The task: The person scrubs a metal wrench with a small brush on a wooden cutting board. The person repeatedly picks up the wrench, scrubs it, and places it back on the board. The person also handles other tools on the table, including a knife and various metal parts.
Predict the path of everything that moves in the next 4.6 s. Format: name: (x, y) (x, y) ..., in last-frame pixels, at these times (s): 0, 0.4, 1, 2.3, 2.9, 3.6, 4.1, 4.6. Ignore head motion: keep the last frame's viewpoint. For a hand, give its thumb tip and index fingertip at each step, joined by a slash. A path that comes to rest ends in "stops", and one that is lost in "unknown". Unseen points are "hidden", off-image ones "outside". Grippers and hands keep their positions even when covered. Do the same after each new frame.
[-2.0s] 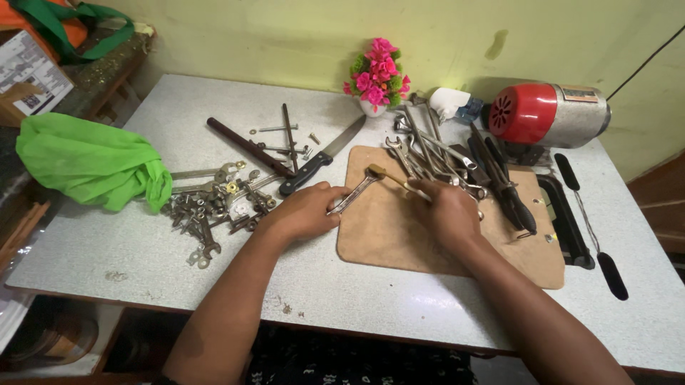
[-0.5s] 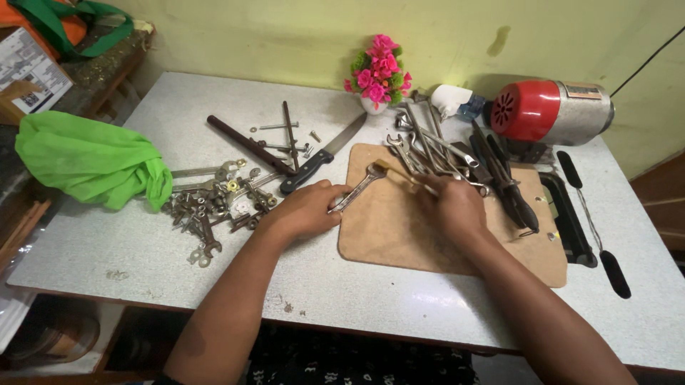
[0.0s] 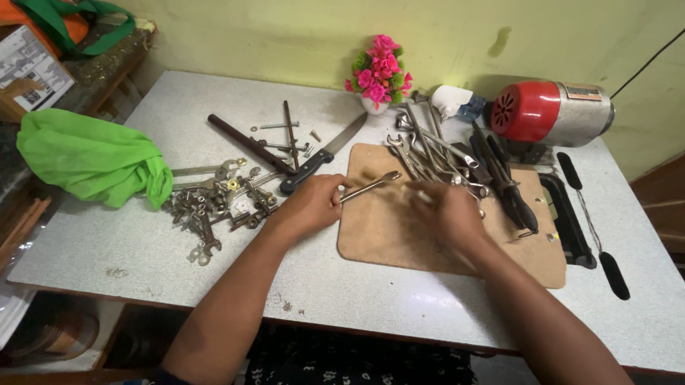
small yellow brush: (402, 188) (383, 196) (402, 193) (419, 182) (381, 206) (405, 190) (390, 184) (399, 182)
tarnished open-end wrench: (366, 188) (357, 194) (358, 196) (365, 195) (368, 192) (360, 193) (357, 174) (359, 177)
left hand: (336, 209)/(349, 189) (328, 221)/(332, 187) (335, 226)/(338, 192) (338, 225)/(343, 197) (337, 223)/(342, 197) (337, 217)/(340, 195) (343, 196)/(340, 187) (344, 202)/(343, 183)
right hand: (413, 203)/(408, 189) (401, 213)/(395, 196) (416, 206)/(413, 194) (434, 195)/(432, 184) (409, 211)/(394, 200) (419, 202)/(419, 191) (407, 201)/(399, 183) (414, 201)/(410, 187)

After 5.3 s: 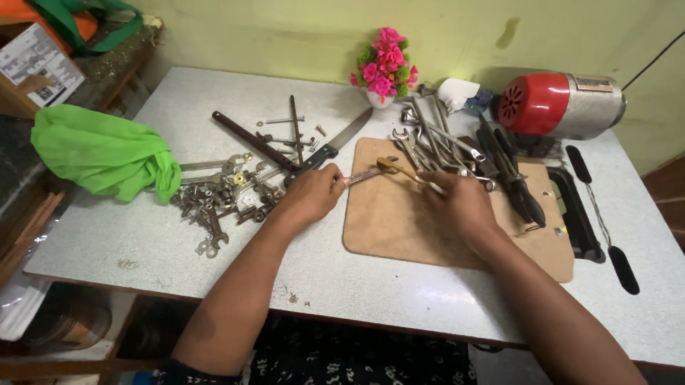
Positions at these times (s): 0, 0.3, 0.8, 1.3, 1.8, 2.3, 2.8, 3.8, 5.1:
small yellow brush: (411, 175) (400, 177) (376, 187) (402, 170) (403, 172) (390, 184) (416, 157) (408, 162) (435, 153)
tarnished open-end wrench: (365, 175) (365, 174) (369, 165) (364, 164) (364, 165) (365, 168) (364, 168) (360, 167) (387, 136)
left hand: (348, 183)/(338, 180) (347, 185)/(339, 178) (343, 184)/(340, 185) (346, 181)/(347, 173) (348, 187)/(349, 176) (352, 189)/(351, 166) (350, 181)/(351, 179) (346, 182)/(353, 168) (406, 164)/(402, 147)
right hand: (424, 189)/(420, 174) (415, 199)/(409, 183) (400, 205)/(392, 187) (415, 188)/(414, 171) (419, 193)/(414, 174) (408, 199)/(402, 184) (425, 171)/(426, 157) (423, 175)/(422, 165) (449, 165)/(455, 157)

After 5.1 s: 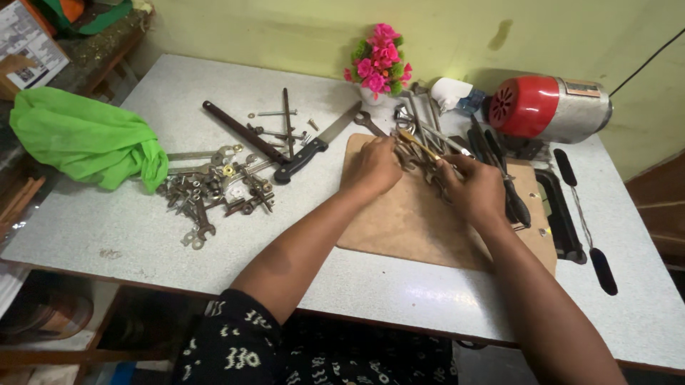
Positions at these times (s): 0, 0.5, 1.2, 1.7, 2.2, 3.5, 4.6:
small yellow brush: (427, 152) (383, 174) (369, 181) (358, 189) (356, 190) (347, 194) (390, 159)
shiny silver open-end wrench: hidden hidden hidden hidden hidden (266, 164) (361, 167)
left hand: (398, 162)/(395, 146) (344, 170)/(350, 156) (262, 135)/(248, 121) (205, 149)/(194, 151) (226, 157)/(218, 157) (262, 169)/(260, 153) (343, 156)/(340, 153)
right hand: (440, 164)/(446, 157) (397, 189)/(399, 174) (380, 193)/(384, 182) (372, 201)/(375, 188) (373, 202)/(375, 188) (362, 206)/(365, 192) (388, 185)/(389, 188)

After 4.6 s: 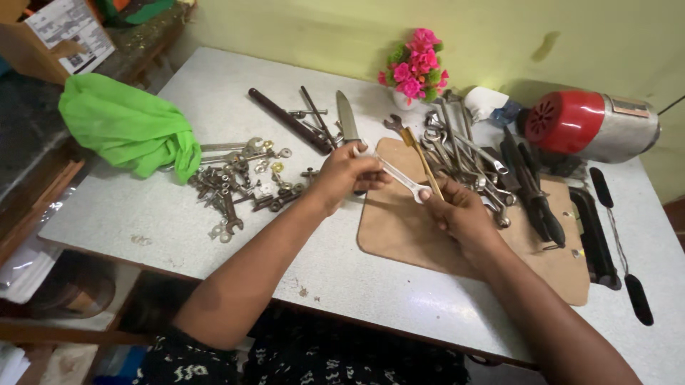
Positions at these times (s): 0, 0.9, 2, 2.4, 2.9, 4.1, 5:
small yellow brush: (425, 167) (402, 200) (436, 189) (429, 192) (441, 181) (433, 187) (444, 184)
shiny silver open-end wrench: (394, 173) (386, 185) (393, 190) (394, 192) (396, 189) (398, 193) (403, 193)
left hand: (377, 161)/(374, 158) (369, 221)/(368, 185) (373, 218)/(365, 197) (373, 219)/(366, 198) (373, 218)/(366, 198) (372, 221)/(374, 194) (379, 223)/(371, 199)
right hand: (421, 193)/(421, 196) (423, 215)/(413, 199) (457, 210)/(453, 196) (447, 214)/(443, 202) (461, 207)/(462, 195) (447, 204)/(447, 191) (457, 199)/(457, 186)

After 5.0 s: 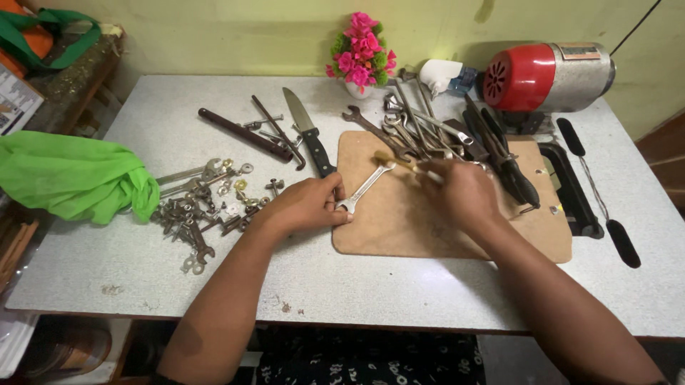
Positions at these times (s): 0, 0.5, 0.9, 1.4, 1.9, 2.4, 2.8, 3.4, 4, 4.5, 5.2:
small yellow brush: (407, 167) (403, 170) (404, 168) (400, 175) (392, 183) (406, 180) (409, 171) (406, 170) (410, 169) (407, 170) (416, 166)
left hand: (348, 221)/(337, 198) (345, 223)/(336, 201) (342, 230)/(332, 208) (341, 232)/(330, 210) (345, 228)/(336, 203) (346, 229)/(335, 205) (347, 227)/(334, 205) (357, 223)/(366, 191) (363, 222)/(365, 185) (362, 221)/(365, 187) (354, 213)/(346, 197)
right hand: (422, 180)/(421, 166) (416, 183)/(418, 171) (417, 180)/(418, 168) (416, 188)/(414, 177) (410, 196)/(409, 182) (421, 191)/(421, 177) (423, 183)/(422, 169) (423, 185)/(422, 172) (427, 179)/(424, 168) (420, 179)/(419, 167) (431, 180)/(431, 166)

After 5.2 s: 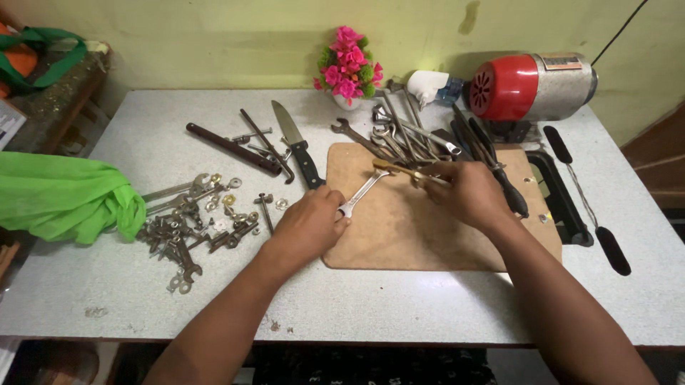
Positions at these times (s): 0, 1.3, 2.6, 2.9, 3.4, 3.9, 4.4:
small yellow brush: (409, 172) (401, 176) (395, 181) (376, 206) (398, 170) stops
right hand: (424, 185)/(424, 172) (415, 189)/(418, 173) (414, 197)/(409, 186) (400, 216)/(391, 207) (412, 179)/(410, 162) (414, 188)/(415, 175) (410, 186)/(413, 172)

